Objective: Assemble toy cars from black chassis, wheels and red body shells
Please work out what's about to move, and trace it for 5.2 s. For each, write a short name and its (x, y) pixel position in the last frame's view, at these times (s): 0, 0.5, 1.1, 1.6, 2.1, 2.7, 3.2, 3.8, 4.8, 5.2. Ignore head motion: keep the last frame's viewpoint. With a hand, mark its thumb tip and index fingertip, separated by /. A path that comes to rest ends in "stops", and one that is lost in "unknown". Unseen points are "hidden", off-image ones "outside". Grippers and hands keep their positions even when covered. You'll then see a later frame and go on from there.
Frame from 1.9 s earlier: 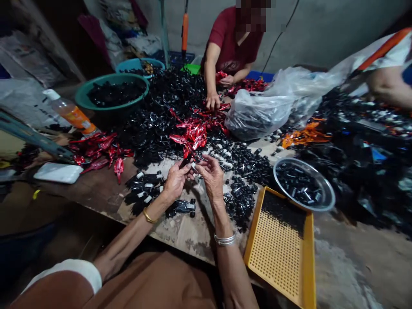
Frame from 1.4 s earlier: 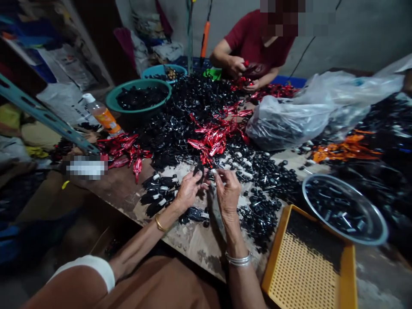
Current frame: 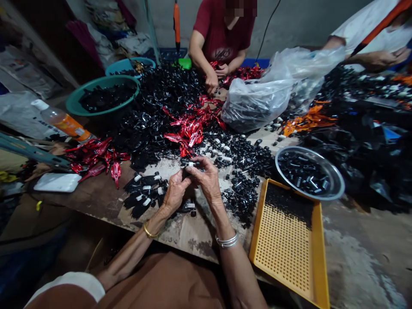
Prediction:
black toy car chassis: (187, 173) (160, 180) (164, 186) stops
black toy car chassis: hidden hidden hidden hidden (131, 152) (178, 175) (177, 171) (181, 169) (183, 171) (184, 172)
white gearbox with black wheels: (191, 165) (167, 178) (171, 183) stops
white gearbox with black wheels: hidden hidden hidden hidden (231, 154) (190, 165) (189, 166) (192, 167) (187, 164) (187, 165)
left hand: (195, 175)/(196, 172) (161, 181)/(166, 176) (135, 166)/(136, 159) (130, 160)/(132, 153) (123, 154)/(127, 149) (176, 179)/(176, 170) (188, 181)/(184, 173) (188, 174)/(184, 168) (186, 174)/(189, 168) (186, 174)/(189, 169)
right hand: (188, 165)/(190, 160) (182, 166)/(182, 164) (233, 160)/(227, 156) (229, 161)/(226, 160) (232, 155)/(233, 153) (189, 171)/(187, 164) (188, 170)/(186, 166) (189, 167)/(190, 165) (188, 166)/(188, 167) (188, 166)/(188, 168)

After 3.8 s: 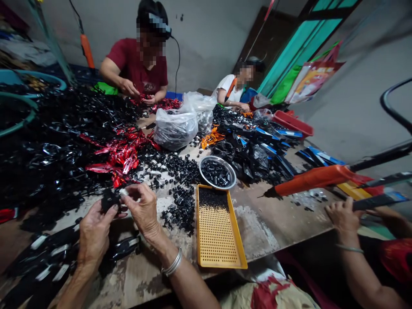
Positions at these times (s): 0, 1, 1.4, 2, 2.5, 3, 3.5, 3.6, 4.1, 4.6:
black toy car chassis: (111, 200) (107, 203) (109, 203) (95, 207) outside outside stops
black toy car chassis: hidden hidden hidden hidden hidden (45, 213) (40, 214) (37, 213) outside (106, 192)
white gearbox with black wheels: (124, 193) (114, 193) (114, 194) (111, 199) (8, 251) stops
white gearbox with black wheels: hidden hidden hidden hidden hidden hidden hidden hidden (160, 168) (153, 175)
left hand: (119, 203)/(114, 197) (119, 203)/(122, 195) (119, 203)/(122, 196) (105, 206)/(109, 203) outside/(0, 254) (19, 225)/(36, 214) (20, 221)/(25, 217) (16, 219)/(23, 216) (3, 208)/outside (112, 198)/(112, 195)
right hand: (120, 195)/(121, 192) (117, 194)/(118, 195) (117, 194)/(118, 196) (107, 200)/(113, 192) (153, 172)/(154, 171) (156, 180)/(153, 178) (156, 176)/(154, 172) (155, 176)/(153, 173) (153, 171)/(154, 169) (149, 174)/(153, 176)

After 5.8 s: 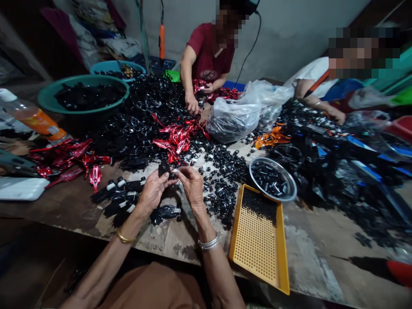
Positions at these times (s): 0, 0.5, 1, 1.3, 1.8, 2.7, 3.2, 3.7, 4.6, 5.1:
black toy car chassis: (164, 170) (172, 171) (176, 174) (176, 176) (163, 186) stops
black toy car chassis: hidden hidden hidden hidden hidden hidden hidden (132, 151) (169, 167) (170, 167)
white gearbox with black wheels: (175, 171) (177, 167) (181, 167) (180, 170) (169, 187) (168, 180) (168, 180) (168, 180) hidden hidden
white gearbox with black wheels: hidden hidden hidden hidden hidden (209, 165) (207, 162) (208, 163) (178, 169) (184, 166)
left hand: (173, 172)/(170, 168) (179, 174)/(178, 168) (180, 177)/(180, 171) (183, 181)/(183, 176) (164, 189)/(168, 184) (134, 161)/(136, 160) (132, 155)/(138, 154) (128, 147)/(133, 144) (172, 161)/(171, 161) (176, 169)/(174, 165)
right hand: (177, 170)/(178, 172) (179, 169)/(178, 170) (182, 168)/(182, 171) (178, 170)/(182, 166) (205, 165)/(202, 162) (205, 163)/(204, 161) (206, 163)/(205, 161) (208, 161)/(213, 160) (178, 171)/(179, 168) (183, 168)/(184, 167)

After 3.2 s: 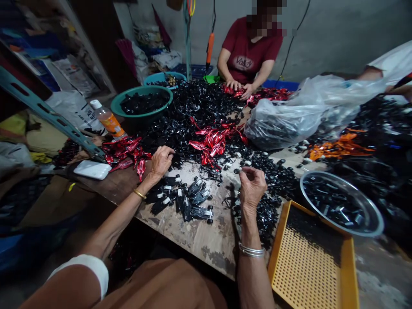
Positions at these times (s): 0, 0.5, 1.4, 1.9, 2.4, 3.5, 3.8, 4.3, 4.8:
black toy car chassis: hidden (170, 152) (202, 170) (202, 170) (204, 177) (191, 192) (205, 193) stops
black toy car chassis: hidden hidden hidden hidden hidden hidden hidden (163, 162) (196, 182)
white gearbox with black wheels: (243, 170) (245, 171) (212, 173) (218, 171) (209, 173) (187, 192) hidden hidden hidden
white gearbox with black wheels: hidden hidden hidden hidden hidden hidden hidden (237, 166) (206, 176)
left hand: (170, 155)/(175, 155) (168, 147)/(171, 145) (208, 164)/(205, 164) (210, 173)/(208, 169) (209, 178)/(211, 178) (167, 166)/(174, 164) (169, 165)/(172, 163) (163, 158)/(165, 157) (195, 183)/(197, 176)
right hand: (242, 170)/(242, 169) (245, 168)/(251, 169) (213, 175)/(214, 172) (218, 172)/(218, 171) (211, 175)/(210, 175) (186, 193)/(188, 187) (234, 169)/(229, 168) (235, 167)/(233, 167) (207, 178)/(207, 172)

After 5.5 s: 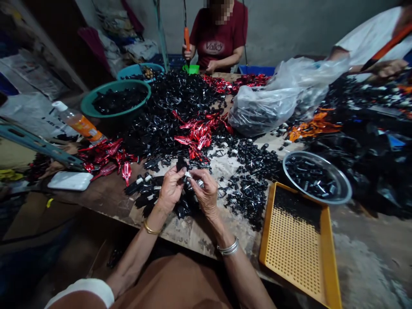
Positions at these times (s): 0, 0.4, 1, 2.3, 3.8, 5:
black toy car chassis: (182, 167) (186, 169) (191, 175) (179, 188) (186, 195) (186, 195)
white gearbox with black wheels: (189, 174) (195, 170) (196, 170) (187, 191) (194, 195) (194, 195)
left hand: (187, 167)/(185, 163) (192, 173)/(190, 167) (194, 178)/(197, 175) (179, 189)/(185, 182) (188, 125)/(192, 130) (199, 156)/(207, 151)
right hand: (191, 177)/(189, 175) (197, 172)/(195, 171) (199, 172)/(198, 170) (222, 165)/(220, 163) (217, 168)/(213, 165) (219, 167)/(214, 166)

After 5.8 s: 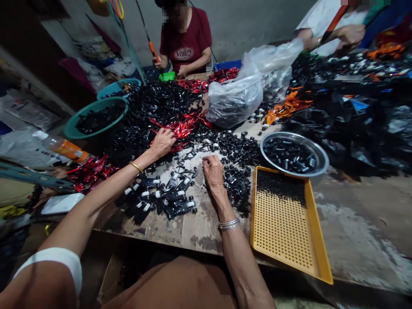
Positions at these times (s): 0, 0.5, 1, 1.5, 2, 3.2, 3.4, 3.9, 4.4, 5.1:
left hand: (171, 141)/(173, 143) (175, 155)/(183, 153) (179, 159)/(182, 161) (194, 147)/(200, 146) (199, 144)/(198, 142) (207, 153)/(208, 145) (201, 152)/(208, 147) (194, 140)/(199, 133) (155, 122)/(154, 116) (195, 141)/(195, 143)
right hand: (205, 161)/(200, 160) (216, 158)/(210, 156) (222, 156)/(217, 154) (227, 154)/(221, 153) (228, 153)/(223, 153) (228, 153)/(223, 153) (227, 153)/(222, 153) (227, 154)/(222, 153) (229, 155)/(224, 153) (217, 162)/(215, 162)

